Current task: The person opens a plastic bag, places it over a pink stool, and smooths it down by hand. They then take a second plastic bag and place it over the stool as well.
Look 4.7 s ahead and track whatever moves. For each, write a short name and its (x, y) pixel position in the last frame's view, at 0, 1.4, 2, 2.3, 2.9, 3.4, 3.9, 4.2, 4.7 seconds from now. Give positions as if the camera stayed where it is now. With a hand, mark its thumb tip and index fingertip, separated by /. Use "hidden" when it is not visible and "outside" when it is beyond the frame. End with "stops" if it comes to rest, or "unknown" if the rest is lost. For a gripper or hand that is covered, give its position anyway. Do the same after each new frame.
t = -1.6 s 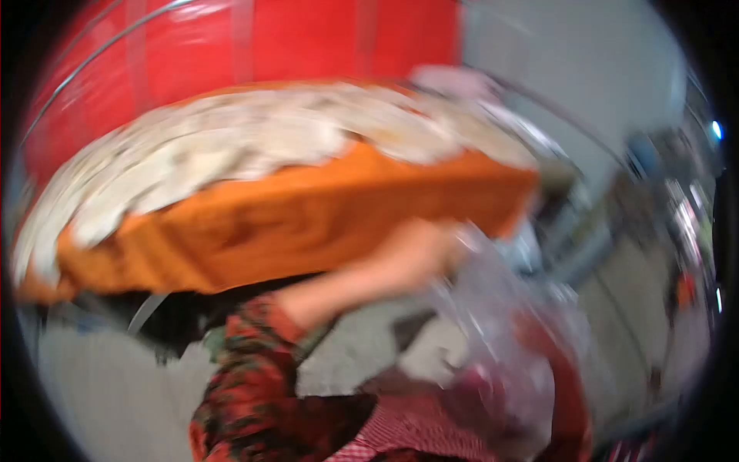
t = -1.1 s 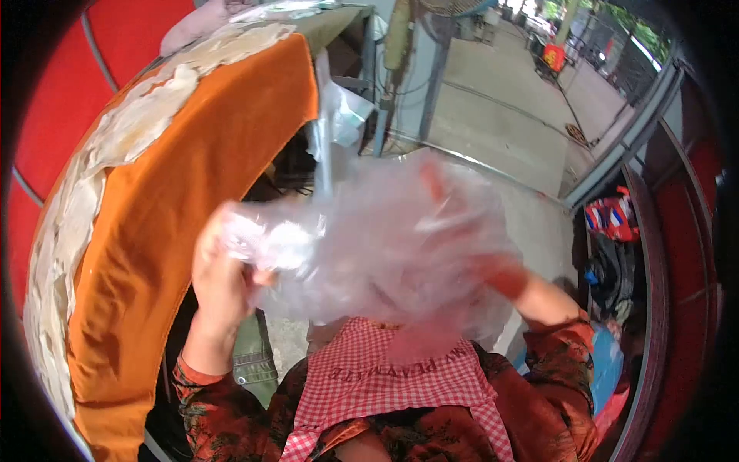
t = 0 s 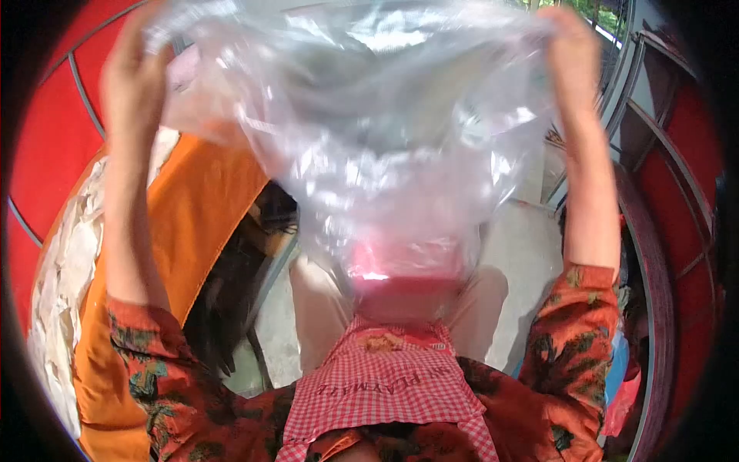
clear plastic bag: (369, 127) (404, 305) (413, 288) (410, 228) (408, 224) (420, 240) (415, 234) (416, 231) (427, 248)
left hand: (163, 40)/(162, 7) (314, 320)/(329, 311) (315, 258)/(323, 251) (317, 187)/(321, 167) (390, 302)/(401, 302) (413, 239)/(409, 211) (406, 243)/(404, 224) (403, 230)/(400, 227) (415, 227)/(409, 227)
right hand: (551, 31)/(534, 17) (490, 325)/(486, 319) (495, 281)/(493, 269) (485, 201)/(486, 193) (473, 202)/(477, 197) (480, 228)/(470, 227) (492, 180)/(490, 163) (482, 268)/(474, 241) (475, 268)/(480, 254)

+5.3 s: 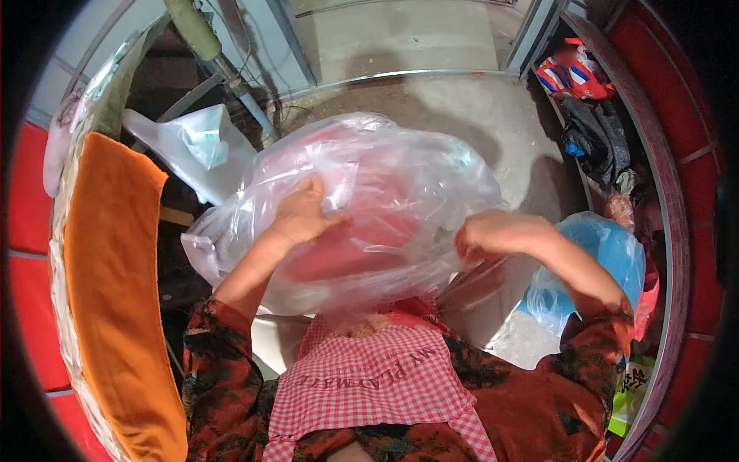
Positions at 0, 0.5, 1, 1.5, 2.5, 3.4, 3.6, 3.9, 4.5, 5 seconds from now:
clear plastic bag: (352, 219) (336, 229) (335, 207) (339, 199) (336, 204) (346, 212) (347, 207) (334, 206) (329, 197) (330, 192)
left hand: (345, 219)/(318, 181) (357, 222)/(337, 226) (348, 218)/(338, 204) (312, 166)/(308, 152) (316, 159)/(311, 153) (325, 181)/(314, 171) (325, 182)/(315, 171) (317, 169)/(304, 153) (299, 151)/(288, 135) (293, 149)/(286, 138)
right hand: (474, 263)/(462, 252) (441, 217)/(435, 220) (398, 199)/(380, 174) (340, 132)/(341, 138) (420, 176)/(421, 176) (422, 269)/(420, 266) (426, 262)/(427, 261) (420, 216)/(412, 207) (396, 152)/(392, 145) (396, 121)/(392, 119)

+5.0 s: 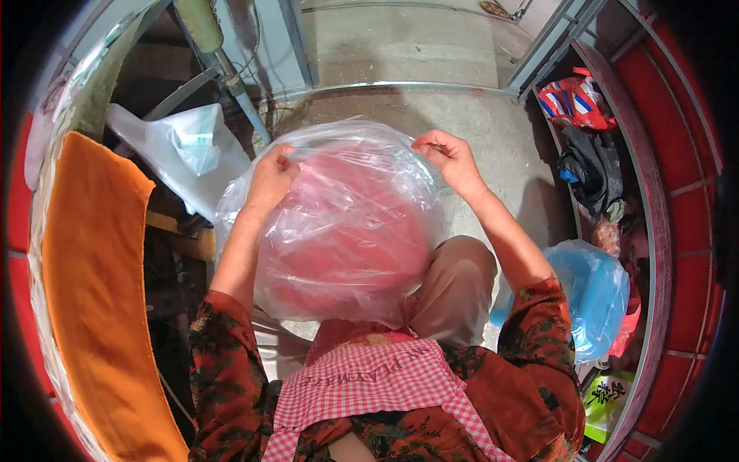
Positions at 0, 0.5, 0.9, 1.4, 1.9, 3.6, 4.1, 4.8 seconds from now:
clear plastic bag: (341, 219) (340, 222) (338, 225) (319, 232) (329, 225) (334, 227) stops
left hand: (300, 168)/(292, 153) (290, 160)/(293, 153) (255, 146)/(270, 140) (268, 277)/(266, 261) (287, 280)/(292, 262) (294, 216)/(297, 206) (272, 256)/(271, 251) (316, 303)/(315, 283)
right hand: (419, 151)/(414, 148) (353, 136)/(347, 146) (368, 128)/(365, 130) (344, 167)/(339, 140) (341, 169)/(339, 143) (359, 159)/(352, 136) stops

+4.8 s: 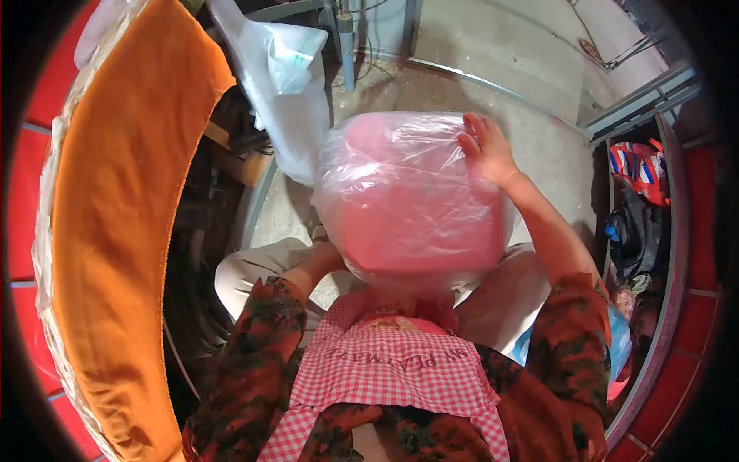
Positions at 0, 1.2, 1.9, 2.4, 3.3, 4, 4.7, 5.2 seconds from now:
clear plastic bag: (412, 196) (433, 210) (429, 208) (422, 200) (427, 204) (420, 200) (418, 193) (420, 190)
left hand: (354, 264)/(361, 243) (329, 170)/(346, 181) (325, 163)/(342, 172) (344, 253)/(351, 237) (355, 187)/(340, 160) (363, 210)/(339, 160) (361, 208)/(346, 168) (364, 208)/(353, 169)
right hand: (463, 137)/(470, 118) (534, 198)/(528, 192) (519, 179)/(517, 176) (468, 278)/(476, 264) (482, 165)/(491, 137) (479, 160)/(482, 130) (450, 125)/(443, 131) (485, 191)/(486, 161)

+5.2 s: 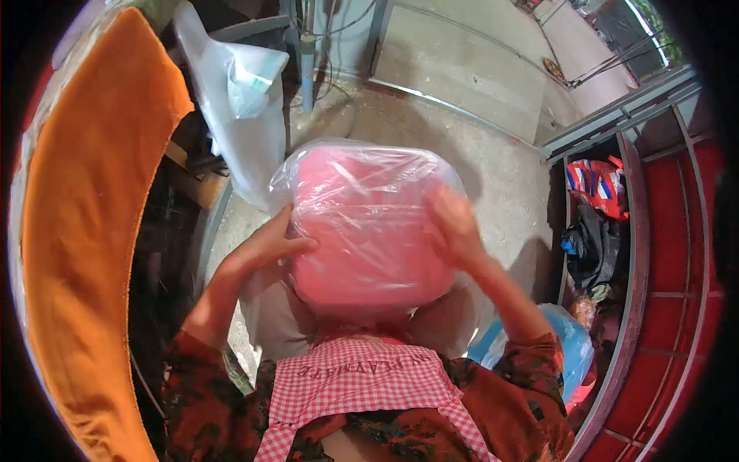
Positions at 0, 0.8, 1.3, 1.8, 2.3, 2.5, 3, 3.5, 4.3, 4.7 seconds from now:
clear plastic bag: hidden hidden (242, 150) (253, 186) (206, 272) (210, 320) (252, 346) (184, 399) (221, 390) (229, 402)
left hand: (316, 245)/(306, 202) (313, 199)/(320, 199) (236, 163)/(230, 168) (255, 269)/(252, 266) (198, 345)/(198, 347) (193, 359)/(202, 353) (241, 379)/(233, 376) (198, 434)/(197, 435) (190, 434)/(188, 438) (192, 429)/(191, 430)
right hand: (436, 224)/(438, 195) (401, 232)/(409, 194) (401, 232)/(405, 193) (405, 236)/(410, 197) (405, 230)/(411, 196) (405, 230)/(409, 196) (404, 226)/(411, 191) (340, 255)/(332, 226) (278, 377)/(271, 369) (282, 400)/(267, 399)

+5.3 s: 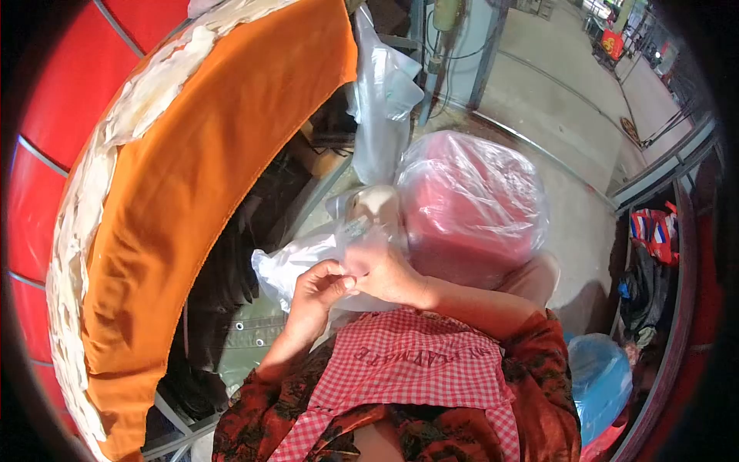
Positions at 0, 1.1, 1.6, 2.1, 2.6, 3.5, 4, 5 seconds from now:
clear plastic bag: (318, 256) (334, 258) (340, 257) (309, 12) (292, 221) (434, 250) (442, 262) (495, 217)
left hand: (352, 282)/(350, 276) (306, 283)/(279, 241) (247, 265)/(249, 244) (231, 193)/(235, 172) (190, 236)/(179, 237) (294, 304)/(303, 291) (328, 289)/(344, 245) (415, 138)/(420, 126)
right hand: (343, 280)/(351, 268) (362, 202)/(382, 198) (440, 175)/(440, 170) (406, 199)/(404, 191) (404, 160)/(410, 150) (555, 289)/(562, 285) (530, 338)/(534, 323) (590, 192)/(587, 175)

